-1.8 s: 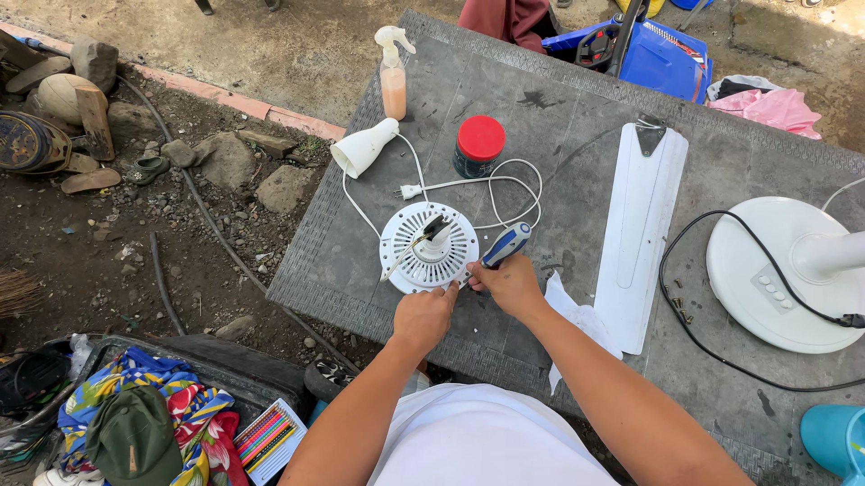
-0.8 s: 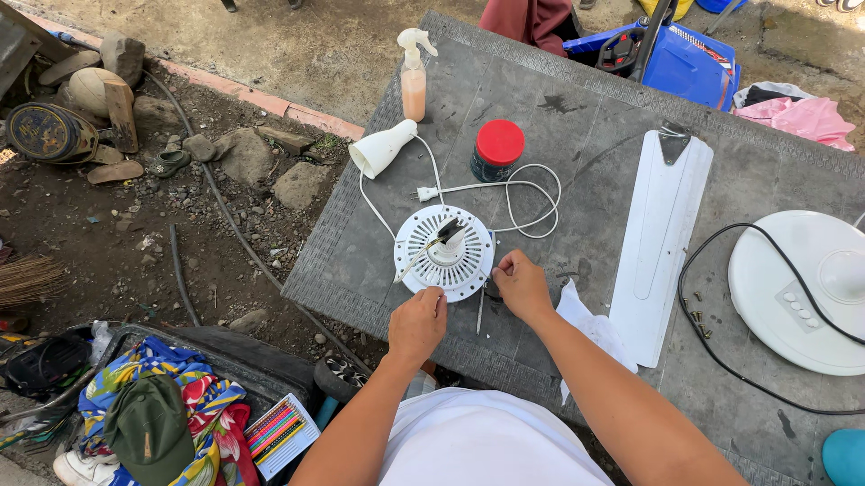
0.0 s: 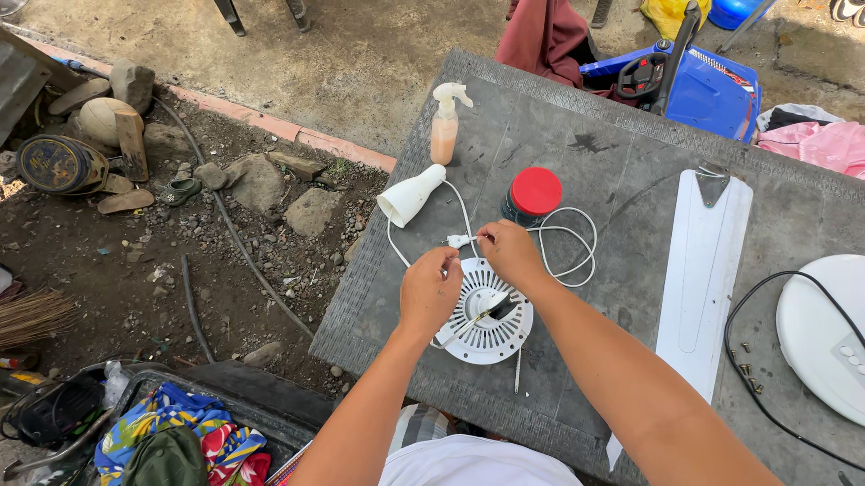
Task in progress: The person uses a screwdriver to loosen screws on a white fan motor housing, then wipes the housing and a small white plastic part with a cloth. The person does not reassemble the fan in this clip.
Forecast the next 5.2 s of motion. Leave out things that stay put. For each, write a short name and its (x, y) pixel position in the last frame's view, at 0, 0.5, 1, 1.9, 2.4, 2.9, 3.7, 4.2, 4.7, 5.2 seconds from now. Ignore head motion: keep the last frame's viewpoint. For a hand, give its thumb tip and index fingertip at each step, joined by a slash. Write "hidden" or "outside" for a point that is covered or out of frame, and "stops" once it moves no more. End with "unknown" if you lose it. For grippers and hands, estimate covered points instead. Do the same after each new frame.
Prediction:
blue and gray screwdriver: (519, 362) (519, 362) (519, 362) (519, 362) (519, 362) (519, 362) (519, 362) (519, 362) (528, 353) (551, 343)
round white fan motor housing: (484, 313) (484, 313) (484, 313) (481, 295) stops
left hand: (457, 264)/(455, 256) (459, 255)/(449, 241) (454, 261)/(456, 254) (436, 311)/(425, 287) (432, 317)/(425, 290) (435, 324)/(421, 298) (442, 329)/(422, 308) (451, 344)/(435, 326) (496, 388)/(502, 372) (504, 394)/(494, 381)
right hand: (481, 241)/(481, 237) (460, 214)/(453, 203) (448, 210)/(452, 209) (528, 334)/(525, 332) (538, 342)/(535, 341) (504, 360)/(500, 355) (503, 346)/(505, 348) (537, 306)/(547, 305) (519, 340)/(533, 262) (528, 340)/(571, 285)

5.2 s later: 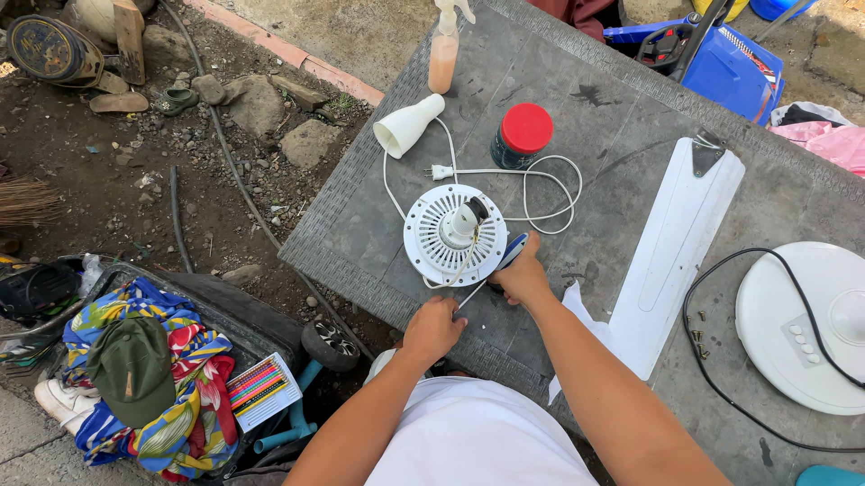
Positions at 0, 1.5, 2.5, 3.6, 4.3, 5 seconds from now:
blue and gray screwdriver: (501, 263) (594, 312) (458, 314) (552, 388) hidden (579, 415)
left hand: (460, 324)/(453, 313) (452, 310)/(449, 287) (462, 301)/(456, 277) (475, 292)/(471, 267) (476, 288)/(480, 265) (475, 298)/(471, 266)
right hand: (490, 277)/(539, 233) (517, 253)/(517, 254) (459, 287)/(479, 271) (478, 308)/(493, 259) (492, 308)/(470, 273) (483, 307)/(475, 270)

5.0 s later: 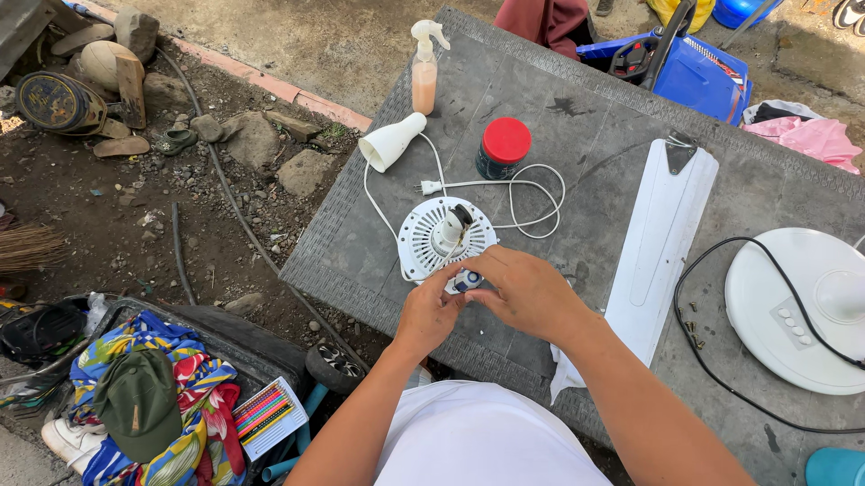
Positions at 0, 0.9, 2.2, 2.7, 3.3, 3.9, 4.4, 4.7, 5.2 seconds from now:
blue and gray screwdriver: (465, 281) (459, 283) (465, 283) (463, 282) (467, 278) (493, 259) (538, 244) (568, 257) (568, 261)
left hand: (467, 298)/(461, 267) (460, 293)/(465, 271) (462, 297)/(462, 274) (463, 292)/(466, 265) (459, 294)/(462, 269) (479, 281)/(480, 256) (458, 278)/(465, 268) (507, 315)/(493, 313) (539, 303)/(528, 302)
right hand: (471, 301)/(461, 266) (472, 297)/(448, 263) (464, 306)/(469, 273) (465, 306)/(460, 257) (468, 298)/(462, 270) (482, 279)/(482, 267) (527, 251)/(524, 244) (561, 253)/(554, 260) (556, 269)/(550, 276)

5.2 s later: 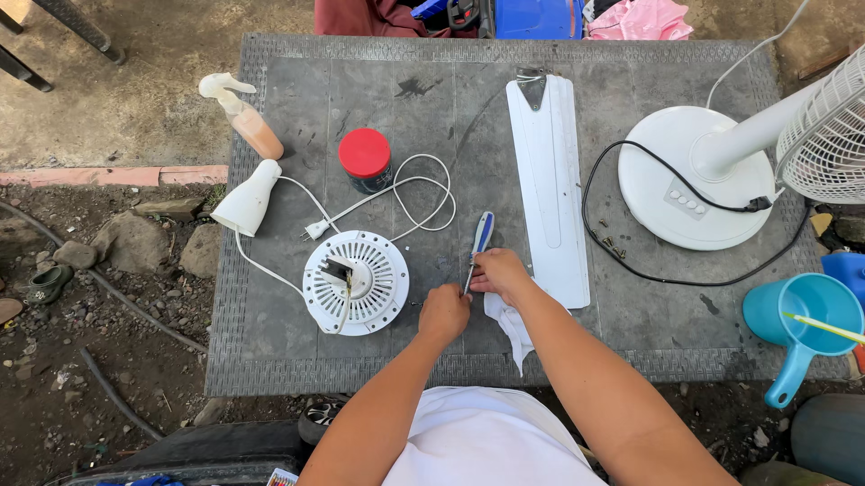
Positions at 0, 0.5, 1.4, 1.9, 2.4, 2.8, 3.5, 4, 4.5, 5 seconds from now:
white cleaning cloth: (510, 324) (512, 309) (466, 380) (471, 353) (468, 341) (506, 348) (526, 325) (487, 327) (464, 353) (454, 338)
left hand: (471, 297)/(462, 299) (475, 319)/(474, 308) (436, 384)/(427, 373) (402, 391)/(401, 375) (440, 380)/(423, 382) (414, 358)/(417, 342) (399, 383)/(384, 403) (394, 343)/(397, 353) (396, 341)/(425, 319) (445, 369)/(461, 343)
right hand: (474, 255)/(474, 263) (523, 323)/(518, 310) (504, 273)/(495, 270) (530, 283)/(519, 280) (518, 325)/(524, 311) (580, 260)/(562, 254) (557, 330)/(536, 310) (553, 266)/(549, 260) (528, 268)/(521, 257) (480, 281)/(453, 286)

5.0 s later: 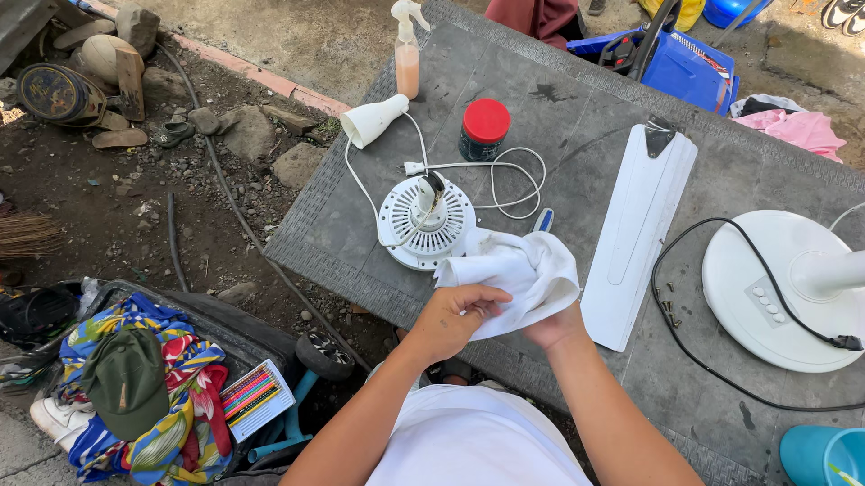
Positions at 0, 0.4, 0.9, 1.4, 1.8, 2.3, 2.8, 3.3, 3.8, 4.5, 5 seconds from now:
round white fan motor housing: (426, 220) (427, 210) (421, 200) (425, 201) (425, 201) (424, 199) (425, 198) (426, 201) (435, 204) (438, 210) (439, 212)
white cleaning cloth: (518, 277) (476, 204) (463, 204) (535, 205) (459, 190) (468, 188) (470, 205) (451, 175) (470, 250) (471, 228) (492, 240)
left hand: (483, 316)/(509, 300) (433, 252)/(408, 205) (423, 243)/(418, 191) (433, 227)/(417, 187) (436, 233)/(427, 190) (436, 235)/(427, 193) (437, 233)/(428, 195) (436, 238)/(431, 194) (427, 236)/(416, 193) (462, 240)/(439, 200) (458, 244)/(438, 202)
right hand: (550, 257)/(523, 251) (454, 237)/(456, 199) (465, 216)/(461, 200) (540, 222)/(535, 208) (450, 221)/(449, 196) (462, 211)/(456, 196) (456, 240)/(453, 230) (442, 181)/(437, 176) (485, 233)/(483, 228) (470, 232)/(471, 206) (504, 229)/(500, 222)

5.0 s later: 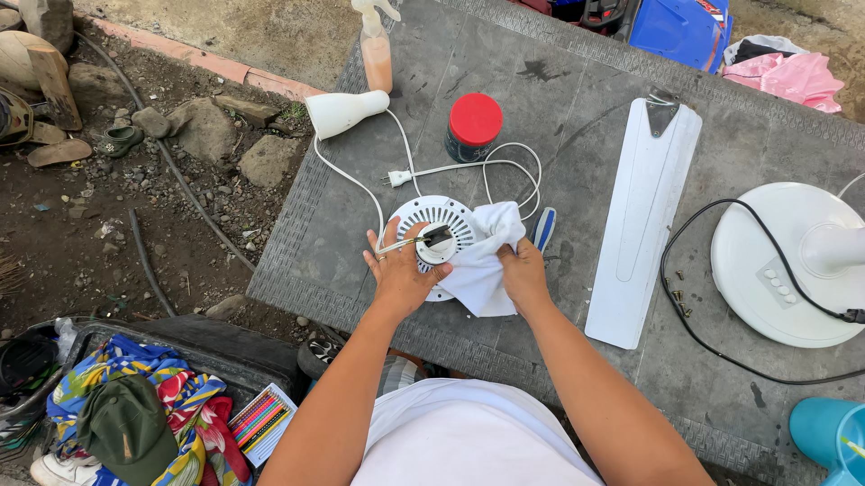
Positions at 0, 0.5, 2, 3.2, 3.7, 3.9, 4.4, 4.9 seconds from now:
round white fan motor housing: (432, 247) (435, 245) (440, 245) (437, 256) (448, 262) (448, 262) (452, 262) (454, 259)
white cleaning cloth: (488, 257) (480, 239) (483, 244) (448, 204) (491, 253) (470, 233) (503, 258) (522, 256)
left hand: (454, 271)/(427, 226) (450, 268)/(423, 226) (443, 270)/(431, 221) (460, 283)/(415, 234) (458, 303)/(436, 239) (458, 303)/(440, 240) (449, 302)/(444, 234) (453, 297)/(458, 232)
right hand: (499, 244)/(494, 236) (471, 274)/(465, 254) (474, 207)/(472, 205) (466, 221)/(455, 213) (482, 280)/(475, 264) (485, 243)/(469, 228) (505, 239)/(485, 231) (502, 229)/(481, 227)

